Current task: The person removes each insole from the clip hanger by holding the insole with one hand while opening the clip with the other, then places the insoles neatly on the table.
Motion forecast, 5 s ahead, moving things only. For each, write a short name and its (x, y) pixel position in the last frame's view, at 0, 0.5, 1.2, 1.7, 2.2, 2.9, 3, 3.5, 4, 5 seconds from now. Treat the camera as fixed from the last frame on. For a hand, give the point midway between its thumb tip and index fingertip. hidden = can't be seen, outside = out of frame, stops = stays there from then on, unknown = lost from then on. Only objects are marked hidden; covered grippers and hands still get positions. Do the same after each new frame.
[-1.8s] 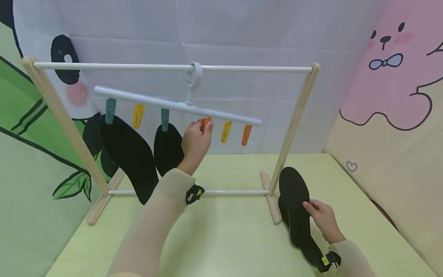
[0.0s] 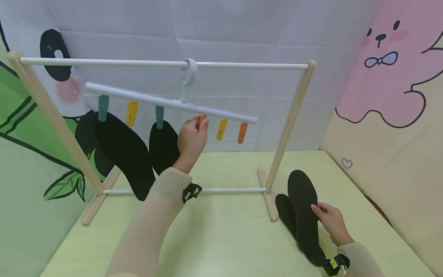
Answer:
black insole: (305, 211) (303, 210) (303, 208) (302, 215) (302, 219) (300, 220) (299, 220) (299, 222) (299, 226) (300, 226)
right hand: (305, 206) (302, 207) (303, 204) (302, 209) (302, 211) (298, 212) (298, 212) (297, 214) (296, 216) (297, 218)

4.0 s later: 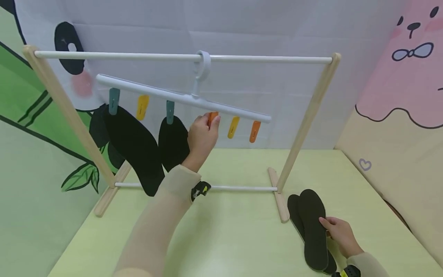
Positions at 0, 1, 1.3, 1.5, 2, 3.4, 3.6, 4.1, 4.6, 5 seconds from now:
white clip hanger with colored clips: (195, 101) (194, 102) (194, 102) (195, 102) (192, 102) (202, 101) (202, 101) (206, 101) (212, 101) (216, 101)
black insole: (314, 229) (328, 232) (329, 231) (330, 231) (333, 239) (330, 235) stops
left hand: (210, 120) (211, 120) (212, 121) (212, 121) (213, 112) (214, 113) (202, 115) (188, 109) (192, 112) (194, 116)
right hand: (310, 218) (311, 220) (313, 219) (314, 220) (316, 221) (321, 223) (321, 223) (319, 223) (312, 217) (310, 215)

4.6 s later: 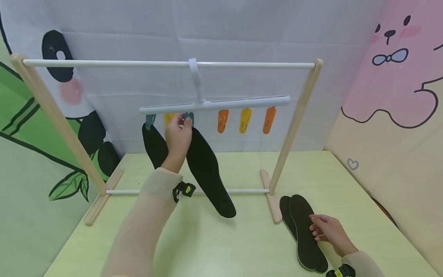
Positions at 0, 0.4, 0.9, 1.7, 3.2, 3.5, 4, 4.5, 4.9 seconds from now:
white clip hanger with colored clips: (202, 105) (206, 105) (211, 104) (219, 105) (221, 106) (223, 105) (223, 106) (226, 106) (227, 105)
black insole: (207, 171) (207, 171) (207, 171) (207, 171) (207, 171) (216, 181) (218, 188) (222, 191) (225, 188)
left hand: (183, 117) (184, 121) (187, 118) (194, 118) (198, 119) (200, 119) (201, 120) (205, 122) (207, 122)
right hand: (304, 217) (301, 215) (291, 209) (257, 195) (231, 192) (227, 190) (220, 179) (218, 158) (220, 159)

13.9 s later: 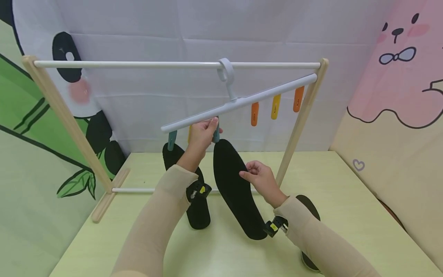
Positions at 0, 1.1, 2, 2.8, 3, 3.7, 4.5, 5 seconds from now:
black insole: (235, 189) (237, 189) (240, 190) (242, 192) (242, 193) (245, 195) (249, 195) (254, 195)
right hand: (236, 172) (238, 173) (241, 173) (243, 174) (243, 175) (246, 176) (250, 176) (255, 177)

